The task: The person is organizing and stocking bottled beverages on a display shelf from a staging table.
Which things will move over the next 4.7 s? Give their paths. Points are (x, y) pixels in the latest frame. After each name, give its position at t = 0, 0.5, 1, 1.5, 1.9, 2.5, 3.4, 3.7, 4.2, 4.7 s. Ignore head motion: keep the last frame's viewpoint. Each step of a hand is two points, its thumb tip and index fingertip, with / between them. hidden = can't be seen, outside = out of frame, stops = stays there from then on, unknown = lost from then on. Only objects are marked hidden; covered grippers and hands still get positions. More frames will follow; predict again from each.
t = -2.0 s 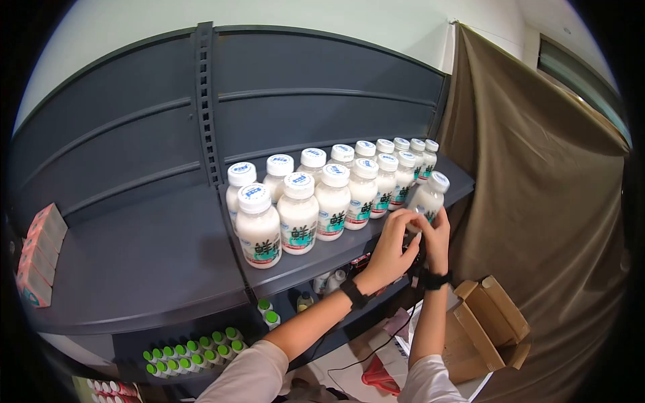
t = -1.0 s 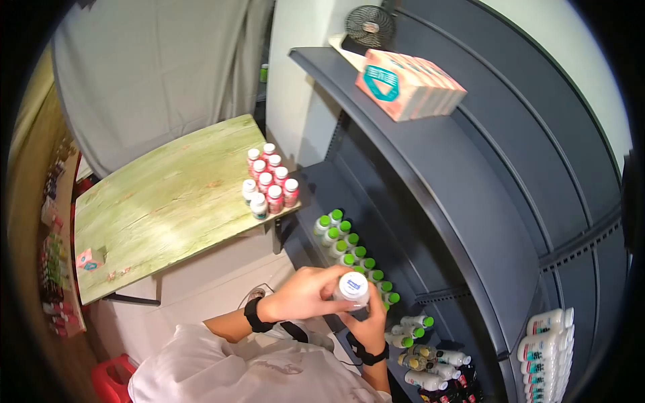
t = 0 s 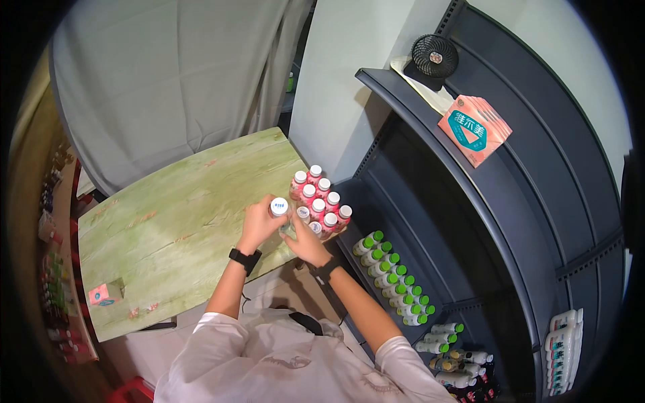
white coconut milk bottle: (281, 214) (287, 199) (294, 199) stops
left hand: (288, 215)/(277, 204) (293, 200)/(286, 192) (302, 199)/(295, 192) (303, 201)/(296, 195) (290, 202)/(288, 198) (271, 226)/(274, 221) (478, 321)/(483, 318) (506, 365)/(512, 364) (537, 401)/(543, 399) outside/(548, 398)
right hand: (283, 235)/(293, 206) (291, 232)/(295, 206) (291, 237)/(290, 217) (289, 237)/(286, 226) (289, 237)/(286, 227) (331, 246)/(328, 238) (500, 382)/(501, 375) (506, 398)/(509, 392) (550, 397)/(555, 396) (564, 386)/(565, 381)

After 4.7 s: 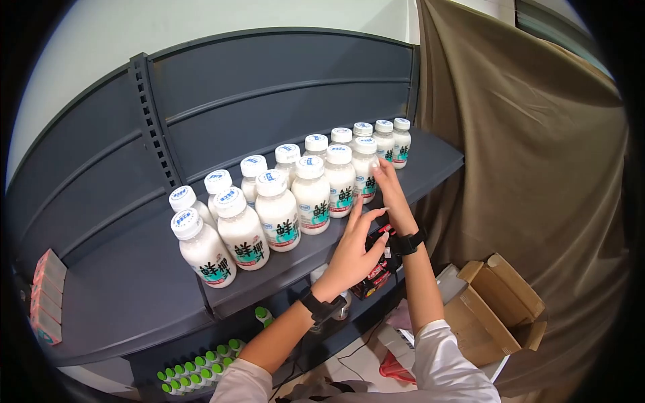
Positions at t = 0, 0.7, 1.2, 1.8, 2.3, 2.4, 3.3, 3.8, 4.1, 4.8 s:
white coconut milk bottle: (366, 171) (376, 175) (284, 299) hidden hidden hidden hidden hidden hidden hidden
left hand: (385, 237)/(384, 211) (370, 257)/(374, 245) (276, 350)/(270, 342) unknown
right hand: (376, 167)/(370, 159) (374, 193)/(382, 178) (307, 314)/(339, 268) outside/(122, 401) unknown

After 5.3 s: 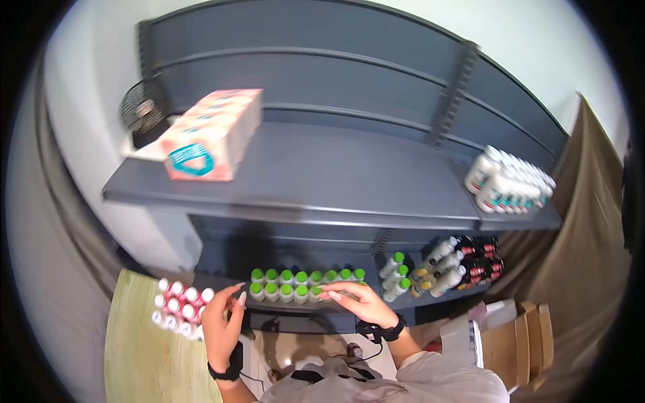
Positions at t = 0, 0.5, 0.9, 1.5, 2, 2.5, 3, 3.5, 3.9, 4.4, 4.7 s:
white coconut milk bottle: hidden (548, 193) (548, 193) (548, 193) (548, 193) (548, 194) (549, 198) (553, 208) (549, 230) (447, 268) (280, 348)
left hand: (241, 301)/(237, 289) (453, 278)/(456, 265) (525, 252)/(533, 240) (546, 233)/(549, 224) (546, 228)/(548, 219) (545, 225)/(547, 215) (549, 214)/(546, 203) (549, 213)/(545, 202) (549, 240)/(547, 217) (454, 276)/(444, 253) (287, 360)/(266, 338)
right hand: (334, 297)/(322, 287) (500, 268)/(498, 258) (555, 228)/(556, 219) (545, 198)/(552, 193) (546, 198)/(552, 193) (547, 199)/(548, 193) (547, 200)/(546, 195) (549, 214)/(550, 208) (542, 244)/(543, 228) (443, 296)/(431, 266) (300, 363)/(274, 336)

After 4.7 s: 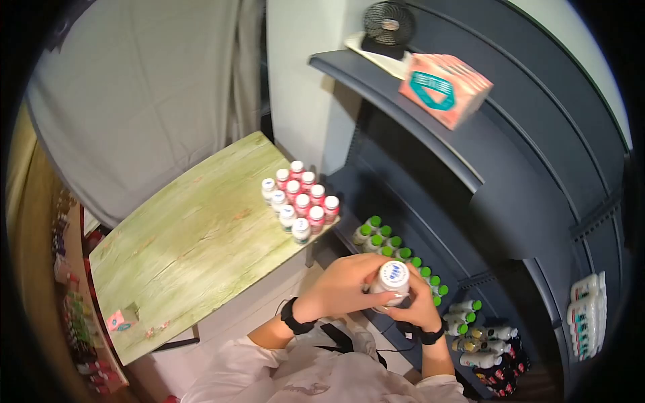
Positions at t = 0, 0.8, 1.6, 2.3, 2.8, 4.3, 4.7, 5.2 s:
white coconut milk bottle: (391, 283) (276, 246) (285, 240) stops
left hand: (393, 296)/(395, 265) (283, 249)/(278, 239) (292, 243)/(284, 236) (292, 244)/(284, 237) (290, 243)/(283, 235) (279, 240)/(266, 221) (357, 238)/(358, 228) (537, 353)/(547, 347)
right hand: (384, 310)/(388, 271) (285, 265)/(291, 240) (292, 278)/(291, 265) (306, 285)/(303, 274) (307, 282)/(305, 273) (382, 291)/(381, 284) (467, 331)/(467, 323) (554, 396)/(558, 389)

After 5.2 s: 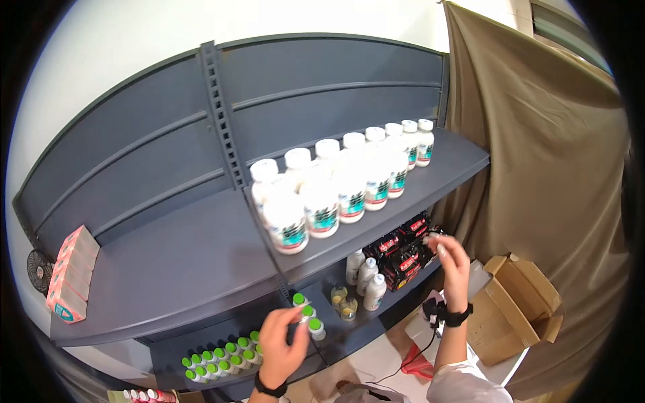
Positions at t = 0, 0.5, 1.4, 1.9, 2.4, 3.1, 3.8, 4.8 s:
white coconut milk bottle: (424, 143) (424, 143) (424, 141) (425, 145) (428, 148) (432, 159) (385, 293) outside
left hand: (304, 324)/(301, 309) (448, 189)/(446, 175) (434, 174)/(425, 162) (433, 175)/(426, 162) (431, 174)/(423, 161) (435, 170)/(421, 156) (388, 313)/(371, 280) outside
right hand: (439, 250)/(432, 240) (430, 163)/(441, 144) (427, 154)/(432, 141) (427, 154)/(433, 141) (425, 155)/(425, 146) (430, 173)/(431, 160) (385, 317)/(383, 283) outside

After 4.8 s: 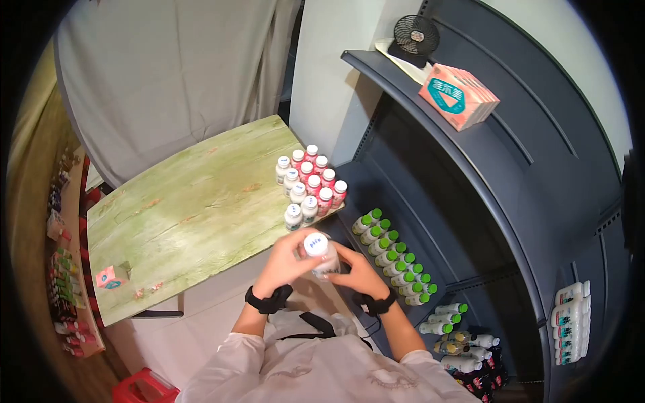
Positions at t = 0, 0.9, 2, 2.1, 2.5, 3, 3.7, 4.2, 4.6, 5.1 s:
white coconut milk bottle: (319, 254) (278, 198) (280, 198) (280, 198) (280, 198) hidden hidden hidden hidden hidden
left hand: (323, 259)/(320, 239) (284, 197)/(279, 188) (279, 200)/(271, 187) (279, 195)/(274, 183) (406, 224)/(413, 214) (520, 337)/(527, 336) (556, 383)/(562, 379) stops
right hand: (325, 278)/(324, 244) (294, 211)/(291, 201) (366, 243)/(364, 235) (384, 252)/(382, 243) (462, 298)/(462, 287) (528, 368)/(534, 360) (566, 370)/(571, 368) (570, 365)/(573, 364) stops

